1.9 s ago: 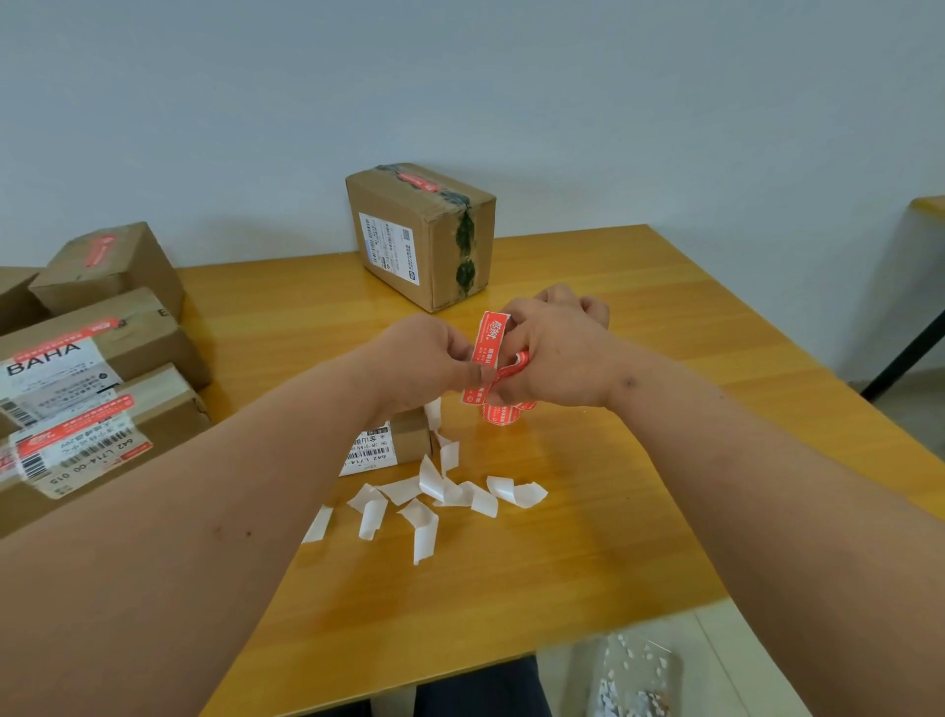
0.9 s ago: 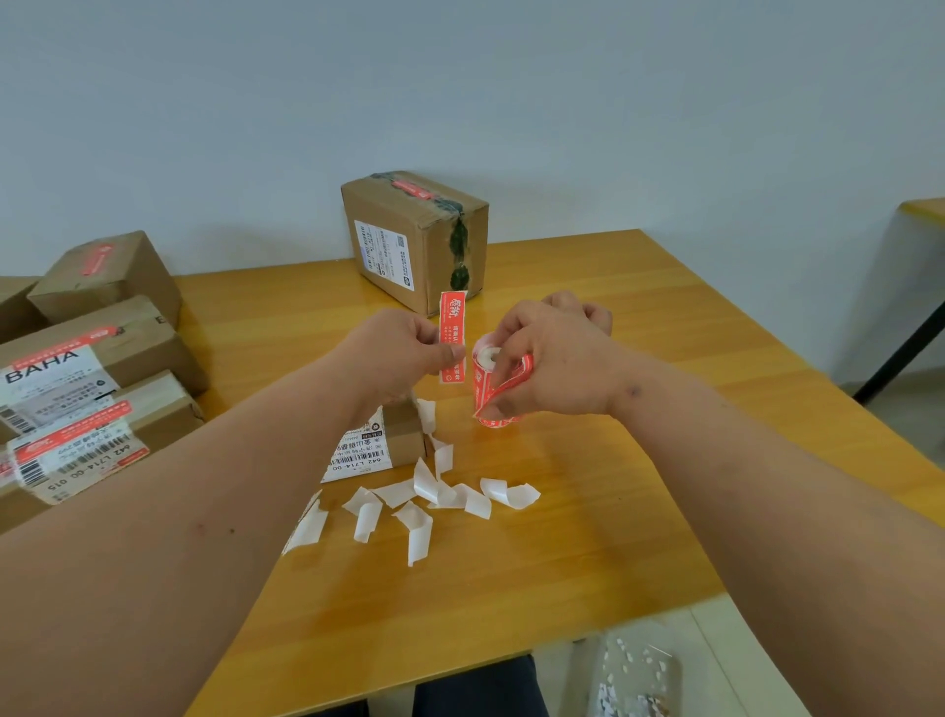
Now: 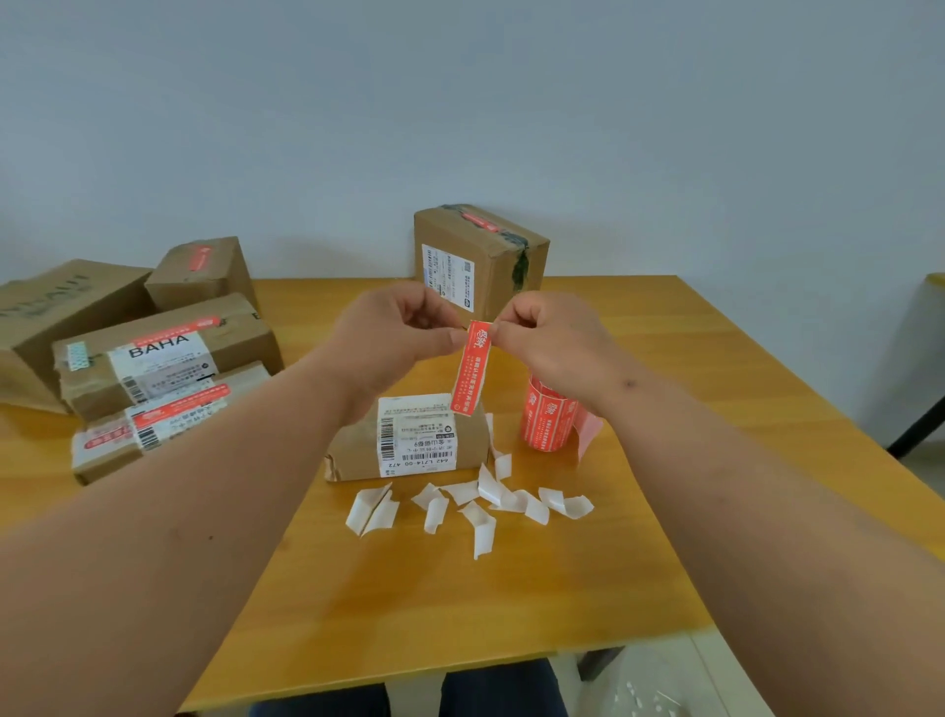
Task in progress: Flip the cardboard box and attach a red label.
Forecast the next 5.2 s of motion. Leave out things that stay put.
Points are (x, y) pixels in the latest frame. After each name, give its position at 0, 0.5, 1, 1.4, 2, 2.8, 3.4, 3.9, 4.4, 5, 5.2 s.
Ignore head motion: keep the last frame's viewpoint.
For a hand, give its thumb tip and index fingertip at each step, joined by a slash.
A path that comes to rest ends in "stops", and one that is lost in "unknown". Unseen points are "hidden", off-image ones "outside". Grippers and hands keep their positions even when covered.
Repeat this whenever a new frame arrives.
red label sticker: (472, 368) (419, 387) (402, 400) (401, 407) (421, 409) (363, 364) (389, 366) (401, 377) (407, 384) (412, 409) (411, 410)
left hand: (467, 340)/(462, 331) (431, 352)/(432, 357) (410, 365)/(411, 370) (422, 367)/(415, 372) (422, 370)/(420, 382) (324, 354)/(332, 358) (363, 355)/(368, 358) (386, 370)/(389, 371) (383, 393)/(381, 369) (371, 405)/(378, 411) (373, 409)/(375, 415)
right hand: (482, 318)/(493, 344) (427, 341)/(435, 360) (409, 359)/(410, 375) (416, 353)/(407, 376) (419, 369)/(415, 387) (492, 463)/(517, 461) (405, 358)/(415, 394) (404, 381)/(407, 378) (419, 371)/(418, 377) (425, 395)/(424, 400) (426, 397)/(425, 401)

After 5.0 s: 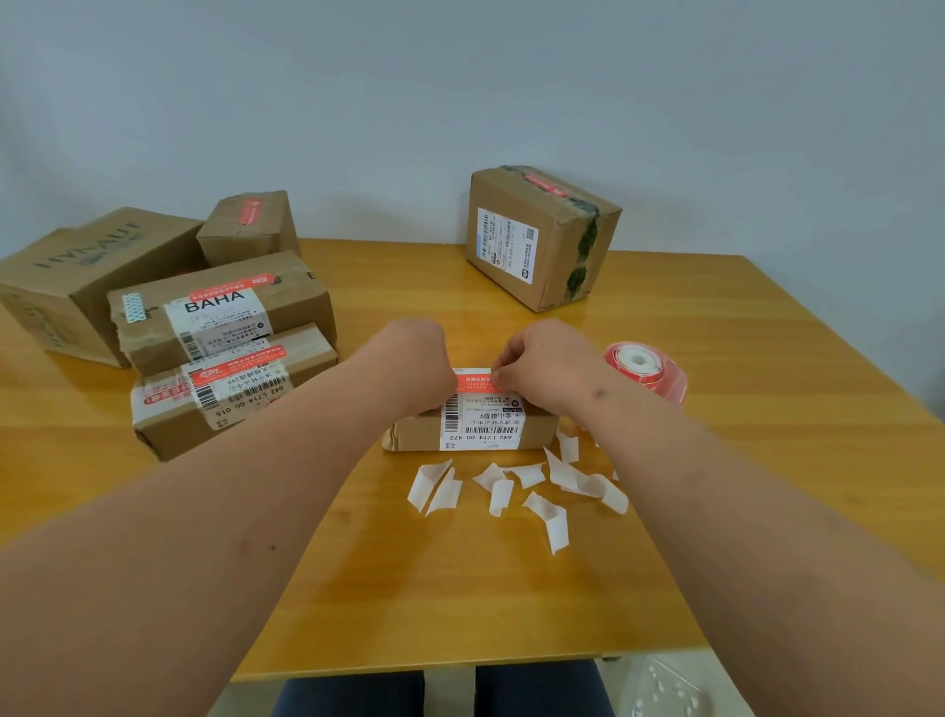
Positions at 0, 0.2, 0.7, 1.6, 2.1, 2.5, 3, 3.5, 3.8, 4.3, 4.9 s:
small brown cardboard box with white shipping label: (472, 412) (472, 412) (472, 412) (472, 412) (472, 412) (472, 412) (472, 412) (470, 410) (459, 397) (463, 398) (522, 386)
left hand: (434, 376)/(440, 383) (434, 380)/(435, 387) (442, 375)/(437, 379) (435, 368)/(421, 355) (446, 382)/(427, 360) (453, 374)/(423, 359) (448, 393)/(426, 361) (458, 406)/(454, 369) (438, 376)/(445, 362) (441, 363)/(419, 367) (537, 328)/(541, 310)
right hand: (491, 370)/(489, 374) (491, 371)/(489, 376) (494, 377)/(498, 354) (516, 371)/(501, 365) (515, 371)/(495, 365) (489, 370)/(495, 366) (500, 384)/(494, 367) (485, 426)/(469, 354) (473, 390)/(465, 342) (475, 358)/(478, 367) (686, 328)/(646, 324)

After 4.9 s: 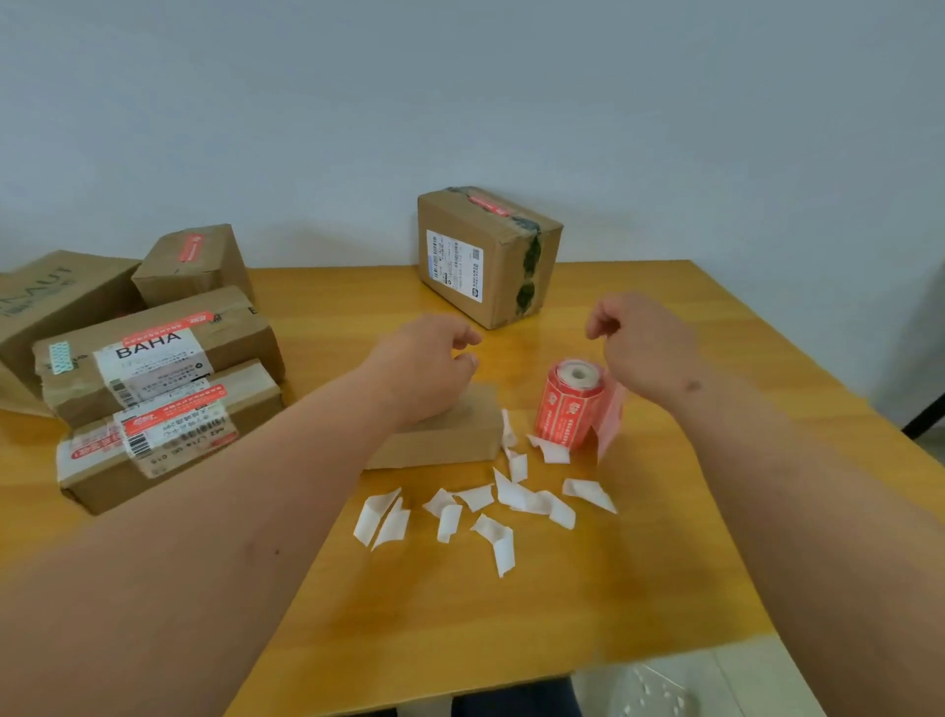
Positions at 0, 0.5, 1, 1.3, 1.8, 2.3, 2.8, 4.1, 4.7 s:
red label sticker: hidden hidden (565, 417) (561, 423) (560, 424) (566, 428) (559, 418) (559, 396) (567, 377)
roll of red labels: (571, 402) (589, 402) stops
left hand: (478, 351)/(483, 332) (584, 385)/(588, 361) (594, 385)/(578, 392) (583, 383)/(577, 384) (580, 388)/(577, 398) (581, 390)/(580, 400) (587, 395)/(576, 402) (580, 376)/(564, 387) (588, 387)/(578, 389)
right hand: (623, 341)/(583, 340) (598, 406)/(600, 401) (582, 386)/(578, 381) (572, 389)/(569, 390) (567, 393)/(579, 399) (569, 401)/(578, 399) (572, 393)/(577, 393) (567, 386)/(588, 384) (562, 382)/(580, 381)

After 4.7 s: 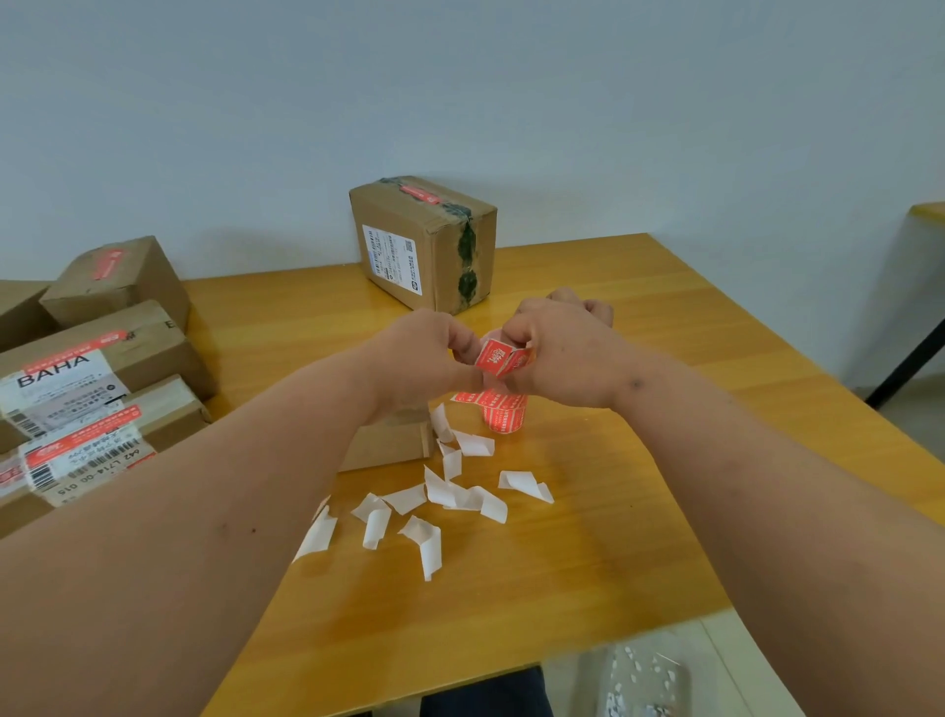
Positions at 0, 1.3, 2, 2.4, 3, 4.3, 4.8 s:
red label sticker: (486, 368) (489, 366) (481, 357) (480, 356) (452, 344) (380, 389) (364, 415)
roll of red labels: (503, 399) (504, 399) (506, 398) (505, 399) (503, 386) (457, 416) (457, 416)
left hand: (506, 376)/(496, 379) (508, 360)/(488, 380) (495, 360)/(480, 378) (495, 370)/(480, 384) (471, 350)/(457, 372) (390, 359)/(385, 354) (378, 363)/(378, 376)
right hand: (483, 373)/(502, 371) (482, 386)/(498, 375) (487, 381)/(493, 362) (483, 382)/(496, 375) (494, 402)/(508, 396) (398, 331)/(403, 353) (370, 356)/(369, 377)

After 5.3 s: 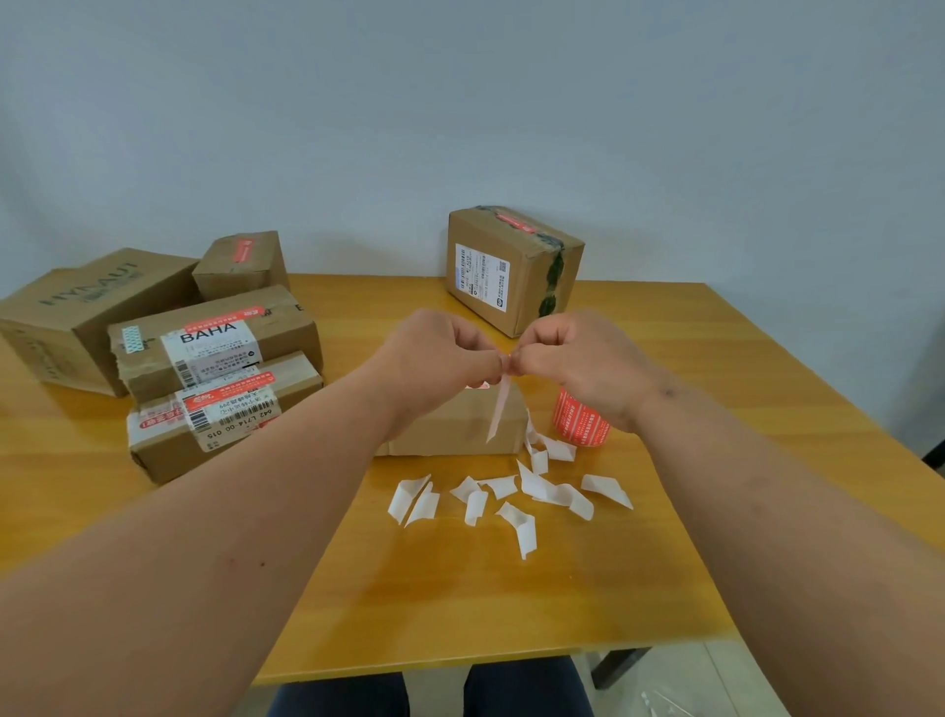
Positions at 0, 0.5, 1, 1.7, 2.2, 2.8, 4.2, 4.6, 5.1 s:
red label sticker: (499, 405) (480, 359) (457, 373) (456, 367) (452, 368) (444, 382) (446, 401) stops
white label backing strip: hidden (515, 378) (594, 481) (594, 481) (594, 481) hidden hidden hidden hidden
left hand: (508, 358)/(506, 373) (452, 348)/(457, 361) (423, 339)/(424, 360) (449, 331)/(450, 333) (426, 369)/(426, 369) (424, 373)/(425, 376) (417, 385)/(420, 387) (420, 390)/(419, 391) (448, 393)/(415, 378)
right hand: (501, 355)/(504, 372) (532, 386)/(545, 400) (536, 431)/(556, 431) (479, 346)/(471, 358) (474, 348)/(481, 371) (473, 367)/(483, 388) (467, 376)/(481, 396) (465, 382)/(492, 394) (457, 375)/(475, 372)

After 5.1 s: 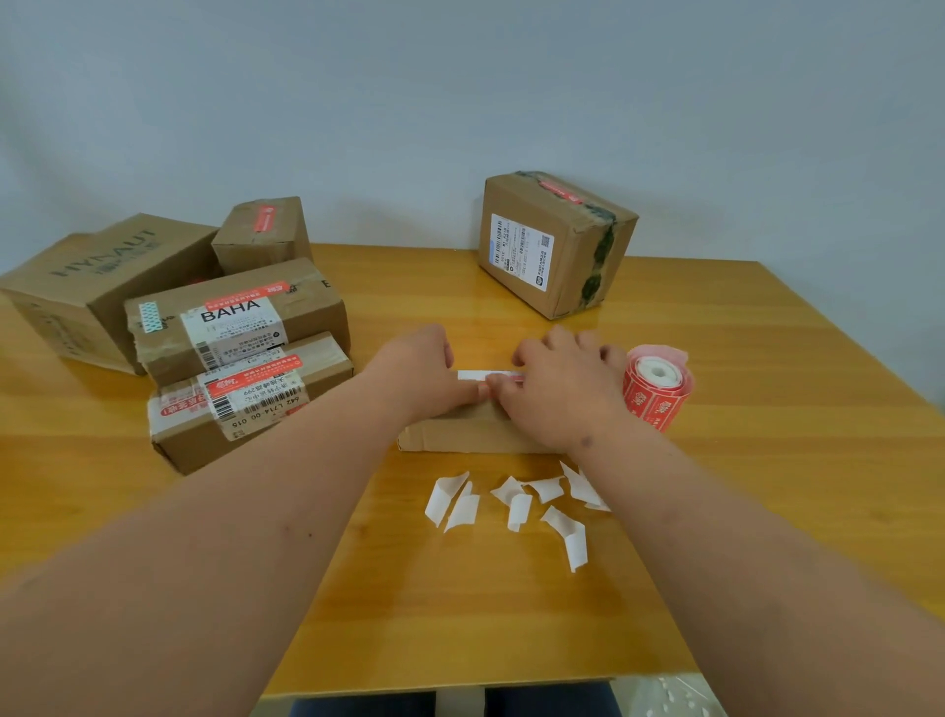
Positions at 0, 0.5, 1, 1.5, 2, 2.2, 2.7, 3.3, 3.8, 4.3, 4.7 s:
small brown cardboard box with white shipping label: (480, 420) (480, 420) (480, 420) (480, 420) (480, 420) (479, 422) (457, 358) (391, 306) (377, 282) (356, 254) (338, 229)
red label sticker: (486, 390) (489, 397) (487, 396) (493, 399) (487, 399) (487, 399) (469, 338) (406, 299) (380, 271) hidden hidden
cardboard box with BAHA label: (236, 321) (236, 321) (236, 321) (236, 321) (236, 321) (236, 321) (236, 321) (271, 309) (283, 319) (381, 200) (429, 247)
left hand: (488, 383)/(452, 364) (438, 380)/(448, 363) (466, 376)/(449, 359) (484, 387)/(455, 364) (442, 393)/(445, 364) (428, 382)/(448, 363) (445, 330)/(429, 295) (291, 336)/(280, 277) (329, 322)/(293, 268) (406, 159)/(361, 147) (410, 250)/(386, 236)
right hand: (499, 364)/(517, 360) (534, 389)/(509, 371) (515, 383)/(503, 375) (507, 378)/(500, 376) (533, 385)/(500, 370) (528, 383)/(503, 358) (460, 367)/(481, 327) (367, 338)/(413, 292) (404, 302)/(414, 279) (374, 195)/(434, 167) (453, 253)/(477, 237)

